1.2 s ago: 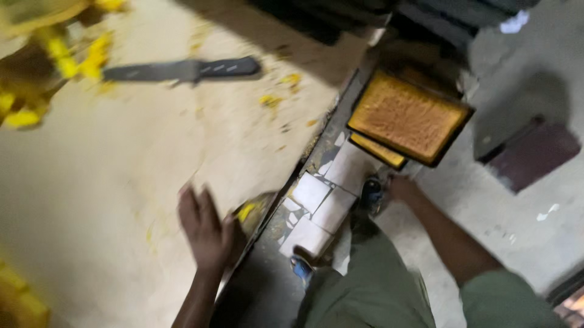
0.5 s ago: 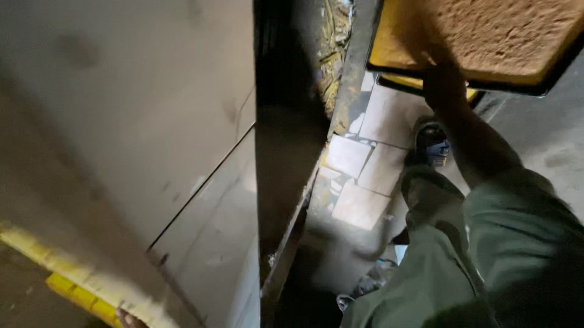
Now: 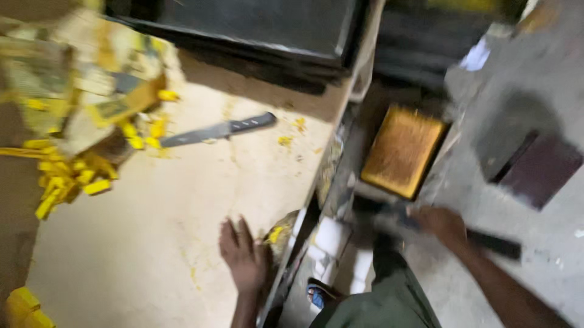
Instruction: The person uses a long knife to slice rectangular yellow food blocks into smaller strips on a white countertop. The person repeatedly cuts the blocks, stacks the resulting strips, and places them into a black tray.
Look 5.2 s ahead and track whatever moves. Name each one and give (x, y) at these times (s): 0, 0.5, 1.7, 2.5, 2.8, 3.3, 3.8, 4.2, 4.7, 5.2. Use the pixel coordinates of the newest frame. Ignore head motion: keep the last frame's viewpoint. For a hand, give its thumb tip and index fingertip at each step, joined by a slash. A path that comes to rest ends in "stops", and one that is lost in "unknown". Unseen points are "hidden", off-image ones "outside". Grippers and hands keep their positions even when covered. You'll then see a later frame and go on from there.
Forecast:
black baking tray with yellow cake: (436, 228) outside (156, 311) (156, 310) (148, 307) (171, 265) (161, 275) (162, 267) (155, 266) (148, 272)
long knife with dull narrow blade and black handle: hidden hidden hidden (226, 41) (184, 129) (129, 258) (76, 254) (97, 241) (127, 224) (182, 210)
left hand: (260, 238)/(239, 218) outside (223, 281)/(219, 276) (203, 307)/(200, 305) outside (143, 303)/(130, 305) (120, 312)/(115, 313) (129, 306)/(127, 306) (138, 304)/(132, 304) (137, 311)/(130, 310)
right hand: (410, 210)/(410, 205) outside (267, 76)/(256, 61) (260, 68)/(246, 44) (220, 157)/(220, 151) (147, 259)/(131, 252) (92, 288)/(96, 290) (125, 189)/(137, 184) (147, 228)/(108, 221) (195, 221)/(169, 203)

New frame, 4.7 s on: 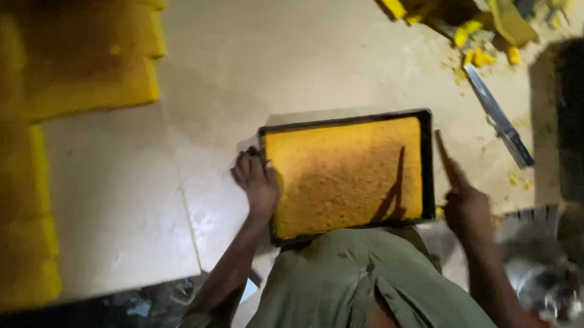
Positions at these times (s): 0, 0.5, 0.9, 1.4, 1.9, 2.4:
black baking tray with yellow cake: (347, 177) (346, 176) (353, 173) (354, 181) (354, 189) (345, 182)
long knife with dull narrow blade and black handle: (454, 175) (440, 196) (436, 209) (380, 250) (497, 243) (491, 191)
left hand: (270, 163)/(258, 152) (270, 169)/(260, 158) (268, 172)/(259, 159) (271, 200)/(259, 194) (279, 211)/(265, 209) (289, 214)/(263, 211)
right hand: (451, 191)/(449, 155) (438, 212)/(428, 176) (449, 225)/(409, 194) (315, 268)/(312, 257) (512, 259)/(476, 235) (491, 212)/(490, 189)

